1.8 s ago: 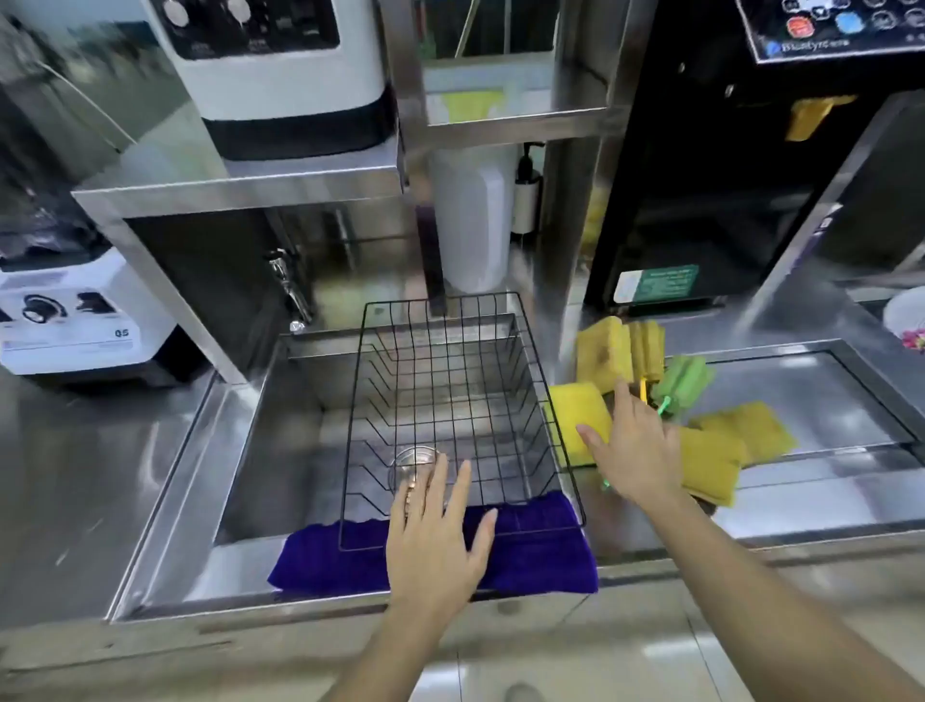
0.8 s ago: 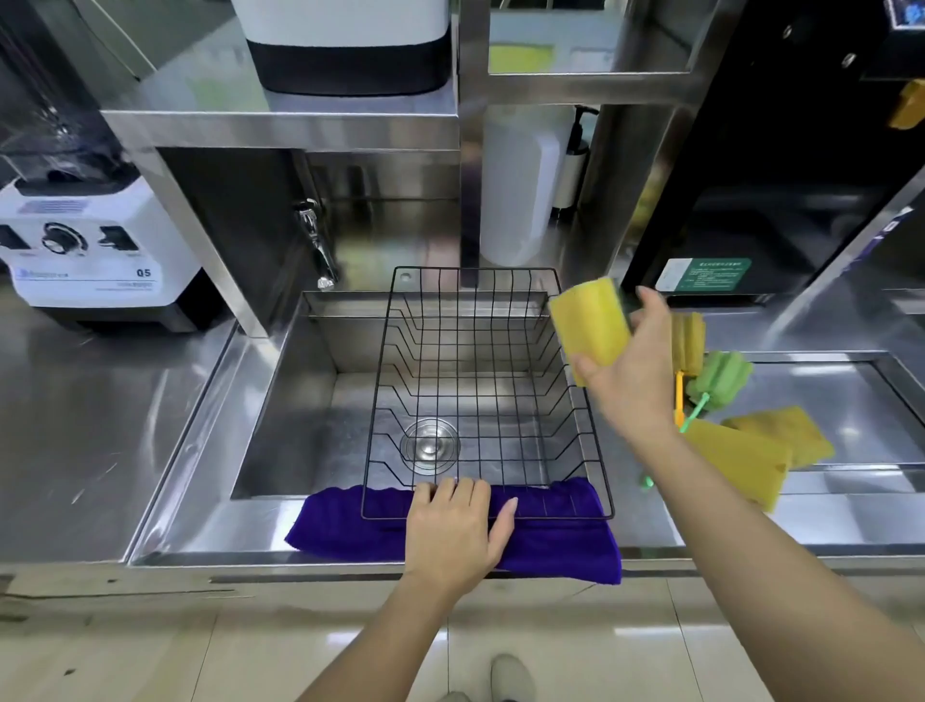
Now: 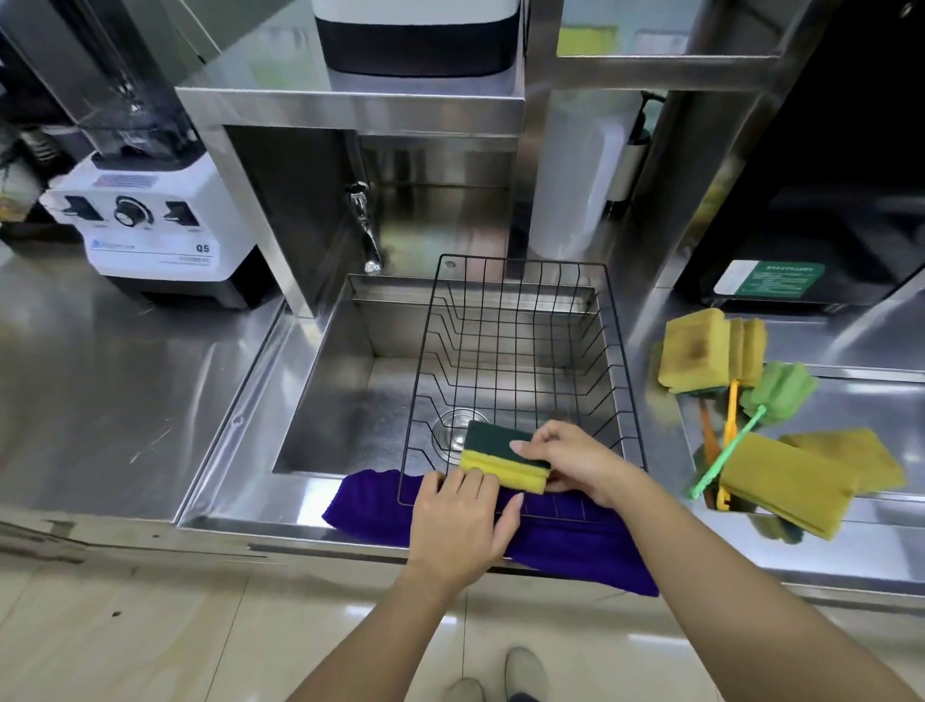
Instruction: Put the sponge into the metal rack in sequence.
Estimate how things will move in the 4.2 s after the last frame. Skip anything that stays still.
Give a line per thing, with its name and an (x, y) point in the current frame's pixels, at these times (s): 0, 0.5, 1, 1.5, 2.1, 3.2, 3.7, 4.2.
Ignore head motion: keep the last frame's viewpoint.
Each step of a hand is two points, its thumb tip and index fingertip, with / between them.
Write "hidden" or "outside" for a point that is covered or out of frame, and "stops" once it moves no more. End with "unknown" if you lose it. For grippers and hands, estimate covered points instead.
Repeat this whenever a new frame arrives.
yellow and green sponge: (504, 456) (475, 448) stops
yellow and green sponge: (788, 483) (788, 483) (788, 483) (778, 478) (754, 374) (487, 377) (485, 398) (483, 398)
left hand: (513, 482)/(482, 491) (510, 481)/(479, 492) (586, 498)/(552, 494) (612, 510)/(567, 501) (593, 504)/(549, 499) (518, 481)/(483, 487) (517, 478)/(481, 489) (576, 506)/(535, 491)
right hand: (507, 443)/(529, 447) (489, 461)/(504, 425) (577, 395)/(582, 386) (810, 455)/(893, 507) (745, 386)/(791, 375) (507, 377)/(524, 361) (498, 397)/(511, 382) (643, 335)/(658, 335)

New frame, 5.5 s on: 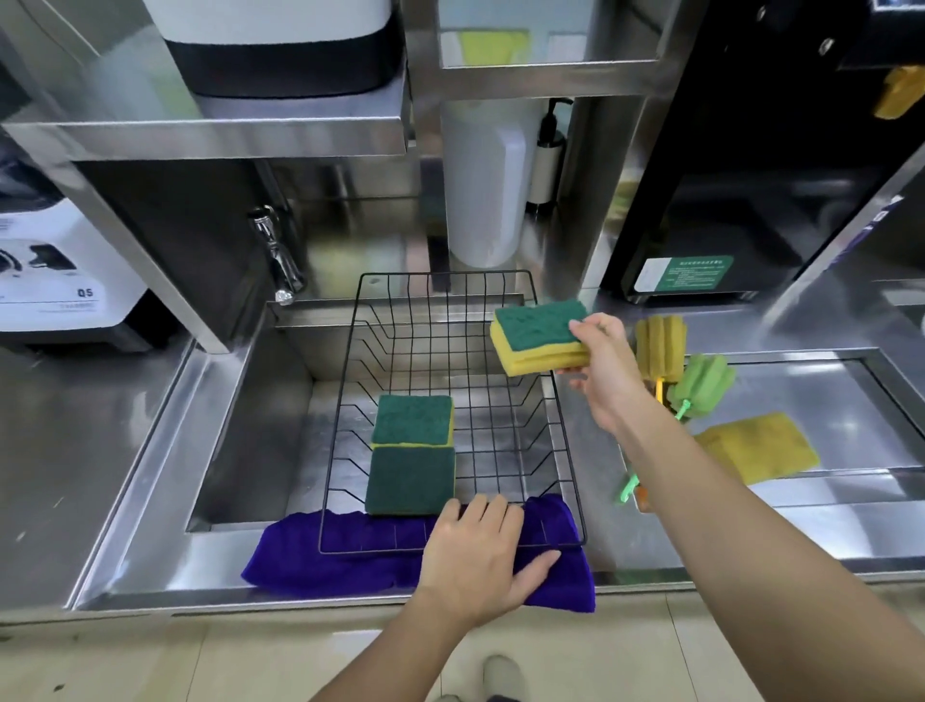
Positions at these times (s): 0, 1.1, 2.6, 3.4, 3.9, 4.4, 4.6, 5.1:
yellow and green sponge: (539, 336) (412, 373) stops
yellow and green sponge: (757, 447) (757, 447) (745, 445) (748, 422) (710, 313) (472, 315) (446, 304) (419, 329)
left hand: (547, 537)/(501, 521) (501, 534)/(450, 526) (571, 544)/(524, 518) (570, 546)/(524, 519) (517, 522)/(470, 518) (471, 503)/(431, 510) (476, 510)/(435, 514) (476, 510)/(437, 513)
right hand: (571, 324)/(582, 325) (428, 377)/(443, 350) (701, 481)/(746, 432) (740, 445)/(776, 418) (733, 285)/(768, 284) (494, 302)/(508, 312) (463, 308)/(472, 314) (440, 325)/(455, 318)

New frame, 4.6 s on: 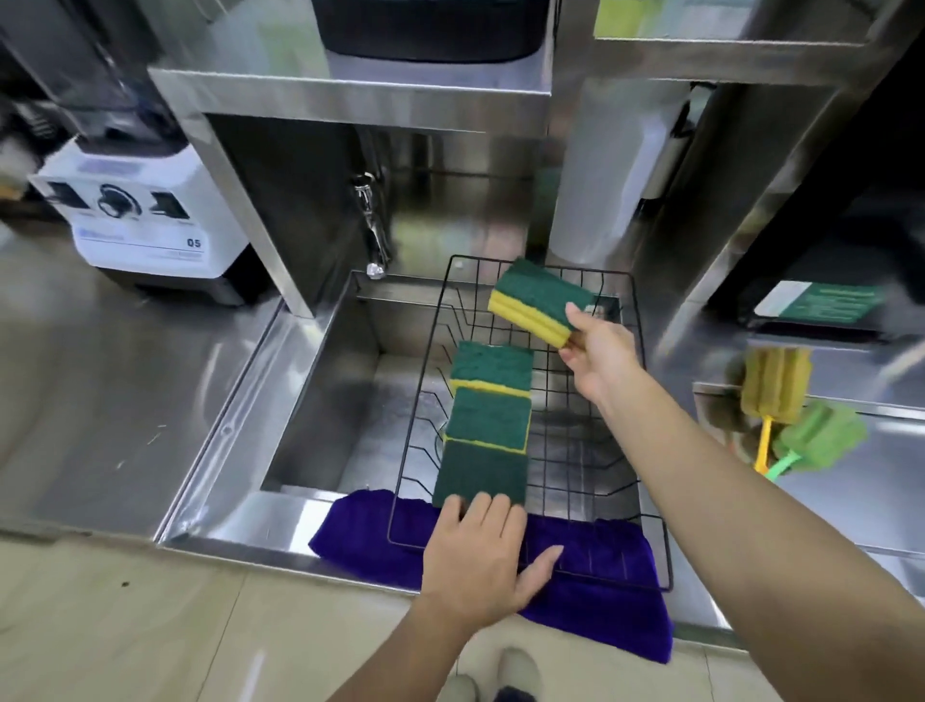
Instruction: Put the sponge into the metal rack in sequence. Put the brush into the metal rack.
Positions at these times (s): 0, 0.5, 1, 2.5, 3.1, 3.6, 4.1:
yellow and green sponge: (541, 301) (502, 321) (504, 325) stops
green sponge brush: (793, 457) (793, 457) (793, 457) (822, 458) (676, 343) (554, 402) (556, 405)
left hand: (551, 529)/(503, 522) (549, 528)/(505, 521) (549, 529)/(505, 523) (604, 570)/(555, 549) (589, 560)/(533, 538) stops
right hand: (559, 308)/(566, 315) (526, 320)/(543, 315) (527, 325)/(541, 332) (756, 483)/(751, 500) (609, 390)/(609, 412) (537, 448)/(550, 475) (584, 413)/(582, 425)

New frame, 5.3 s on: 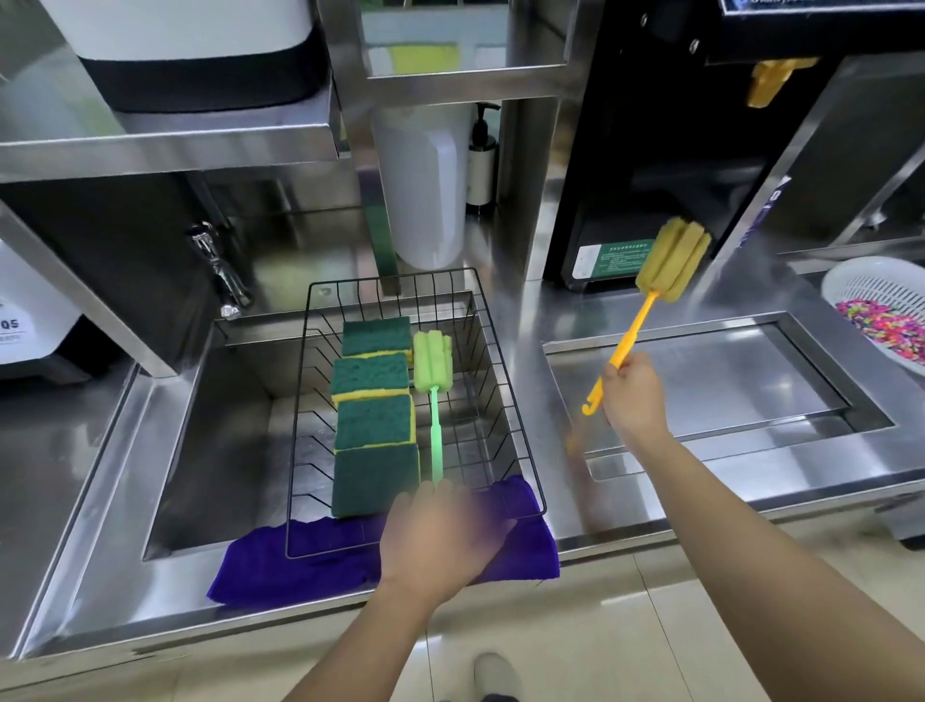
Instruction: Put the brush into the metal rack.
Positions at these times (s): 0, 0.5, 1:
yellow sponge brush with orange handle: (650, 300) (478, 328) (458, 361)
left hand: (503, 510)/(453, 511) (475, 497)/(433, 513) (474, 500)/(434, 513)
right hand: (612, 366)/(611, 370) (473, 394)/(476, 387) (479, 442)/(471, 375)

